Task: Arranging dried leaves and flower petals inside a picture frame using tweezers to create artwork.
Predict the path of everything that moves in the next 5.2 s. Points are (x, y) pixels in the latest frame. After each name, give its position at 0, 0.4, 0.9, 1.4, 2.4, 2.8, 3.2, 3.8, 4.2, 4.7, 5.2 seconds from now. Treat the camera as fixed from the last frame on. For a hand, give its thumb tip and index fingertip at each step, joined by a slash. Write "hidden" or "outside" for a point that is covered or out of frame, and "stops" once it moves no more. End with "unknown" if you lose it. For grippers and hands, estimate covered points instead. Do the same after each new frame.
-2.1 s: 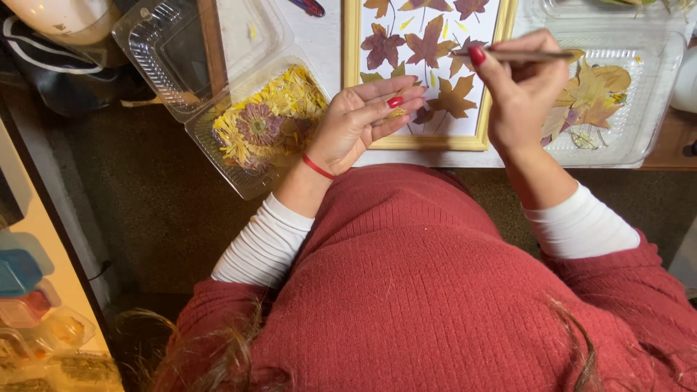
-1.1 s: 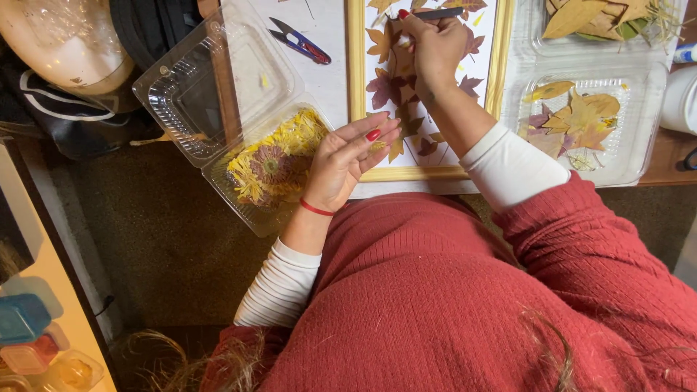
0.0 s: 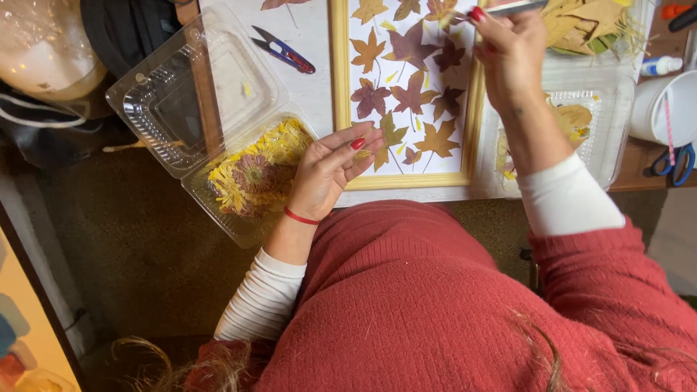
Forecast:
metal tweezers: (503, 9) (560, 10) hidden hidden hidden hidden hidden hidden hidden hidden hidden
small bunch of yellow petals: (363, 154) (363, 141) (364, 67) (369, 38) (368, 39) (367, 40) (359, 40) (353, 39) stops
slender pale yellow petal: (446, 19) (517, 20) (477, 5) outside (439, 1) (434, 2) outside (400, 3) (406, 1) outside outside
left hand: (354, 142)/(368, 125) (350, 122)/(370, 111) (336, 38)/(368, 38) (340, 8)/(372, 4) (338, 8)/(371, 5) (338, 8)/(371, 7) (328, 10)/(362, 5) (318, 11)/(352, 4) stops
right hand: (476, 16)/(489, 24) (547, 13)/(540, 24) outside outside outside outside outside outside unknown

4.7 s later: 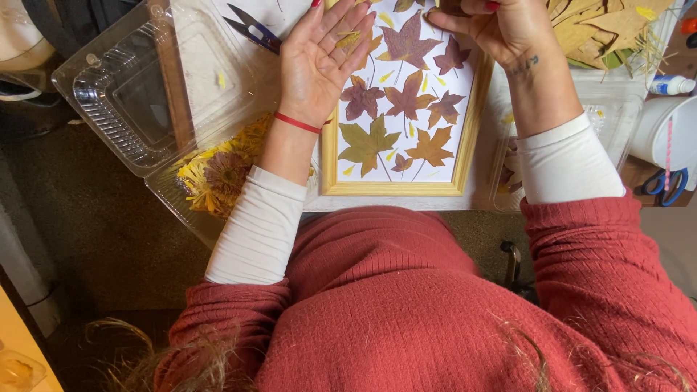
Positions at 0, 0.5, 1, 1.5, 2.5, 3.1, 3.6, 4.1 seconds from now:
metal tweezers: hidden hidden outside outside outside (601, 1) (496, 143) (463, 149)
small bunch of yellow petals: (347, 39) (345, 39) (341, 52) (333, 74) (330, 72) (335, 70) (362, 136) (394, 156)
slender pale yellow petal: outside outside outside outside outside (437, 12) stops
left hand: (312, 6)/(350, 1) (311, 7)/(349, 0) (309, 18)/(347, 17) (302, 47)/(336, 41) (299, 45)/(335, 37) (309, 49)/(341, 38) (363, 127)/(375, 106) (388, 144)/(408, 132)
right hand: outside outside outside outside outside (569, 3)/(578, 7) (473, 146)/(483, 138) (438, 157)/(457, 144)

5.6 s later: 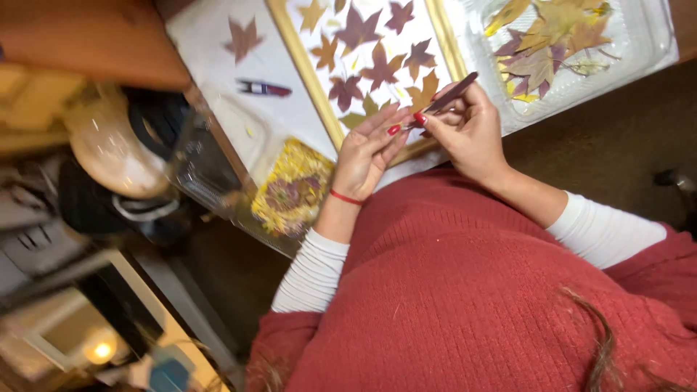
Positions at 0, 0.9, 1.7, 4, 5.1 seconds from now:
metal tweezers: (444, 99) (485, 96) (473, 95) hidden (422, 76)
small bunch of yellow petals: (399, 130) (418, 115) (415, 117) (373, 120) (383, 110)
left hand: (390, 132)/(398, 107) (405, 115)/(419, 92) (404, 116)/(417, 92) (360, 120)/(368, 98) (367, 115)/(373, 92)
right hand: (426, 114)/(438, 95) (460, 110)/(472, 93) (448, 108)/(463, 94) unknown

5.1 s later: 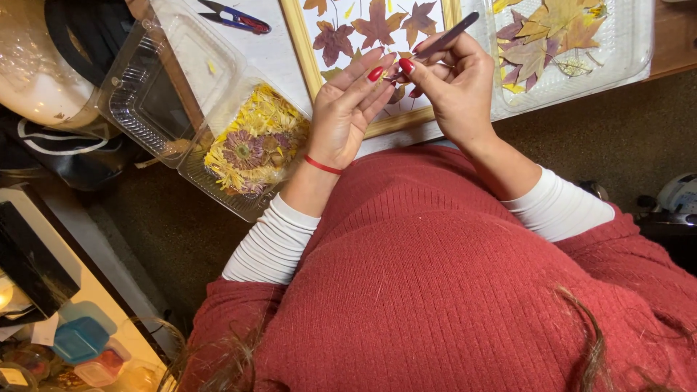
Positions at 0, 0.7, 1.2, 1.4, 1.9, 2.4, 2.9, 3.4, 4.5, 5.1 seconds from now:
metal tweezers: (438, 44) (436, 48) (431, 48) (430, 52) (425, 57) (422, 63) (431, 61) (521, 65) (440, 78) (477, 43)
small bunch of yellow petals: (386, 75) (377, 83) (378, 83) (375, 84) (368, 80) (363, 82) (355, 78) (347, 75) (333, 88) (333, 91)
small yellow petal: hidden hidden hidden hidden hidden hidden (370, 96) (453, 87) (394, 104) (411, 71)
left hand: (368, 77)/(379, 51) (367, 78)/(378, 59) (368, 79)/(375, 61) (364, 77)/(372, 59) (357, 73)/(362, 52) (353, 70)/(356, 55) (347, 70)/(351, 54) (334, 69)/(338, 53) (318, 86)/(322, 67) (319, 90)/(323, 70)
right hand: (410, 63)/(421, 49) (407, 67)/(419, 55) (402, 67)/(414, 55) (400, 68)/(413, 56) (397, 72)/(410, 61) (393, 78)/(404, 64) (401, 78)/(414, 65) (491, 73)/(502, 66) (424, 90)/(434, 77) (451, 57)/(465, 41)

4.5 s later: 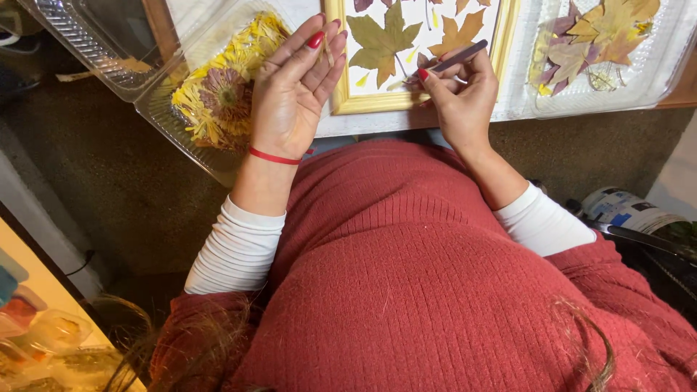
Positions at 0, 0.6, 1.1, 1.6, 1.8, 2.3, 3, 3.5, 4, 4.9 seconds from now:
metal tweezers: (449, 62) (502, 32) outside outside outside outside outside outside (510, 12) (464, 21)
small bunch of yellow petals: (328, 50) (327, 54) (315, 58) (315, 61) (318, 61) (320, 58) (320, 60) (323, 52) (390, 46) (388, 68)
small yellow petal: (395, 85) (428, 52) (431, 2) outside outside outside outside outside outside hidden
left hand: (309, 44)/(317, 18) (309, 49)/(317, 23) (297, 52)/(304, 27) (298, 58)/(306, 32) (302, 56)/(310, 30) (304, 53)/(311, 29) (304, 56)/(310, 31) (298, 43)/(321, 22) (354, 29)/(392, 19) (386, 65)/(398, 33)
right hand: (427, 72)/(442, 59) (468, 41)/(490, 26) outside outside outside outside outside outside (479, 32)/(499, 8) (439, 46)/(457, 18)

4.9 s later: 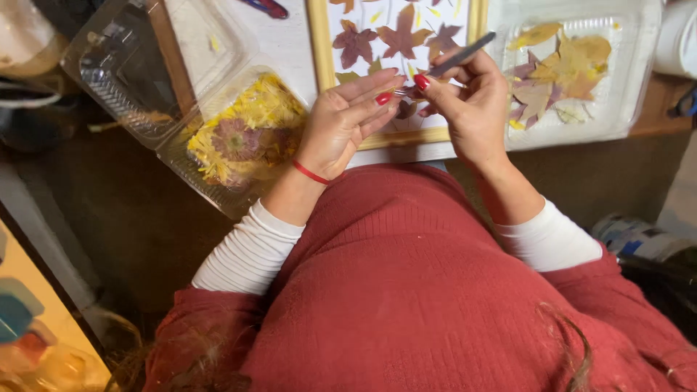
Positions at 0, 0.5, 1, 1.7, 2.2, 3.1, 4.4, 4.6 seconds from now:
metal tweezers: (451, 62) (404, 72) (333, 108) (352, 100) (329, 107) (320, 105) (337, 97) (347, 119)
left hand: (385, 98)/(395, 71) (288, 146)/(290, 116) (235, 166)/(217, 143) (230, 141)/(197, 110) (234, 151)/(209, 129) (249, 141)/(219, 124) (239, 119)/(227, 114) (251, 124)/(236, 118)
right hand: (430, 83)/(445, 60) (386, 98)/(393, 82) (323, 134)/(325, 119) (339, 124)/(344, 113) (321, 132)/(322, 115) (311, 131)/(313, 116) (325, 122)/(328, 106) (336, 136)/(338, 123)

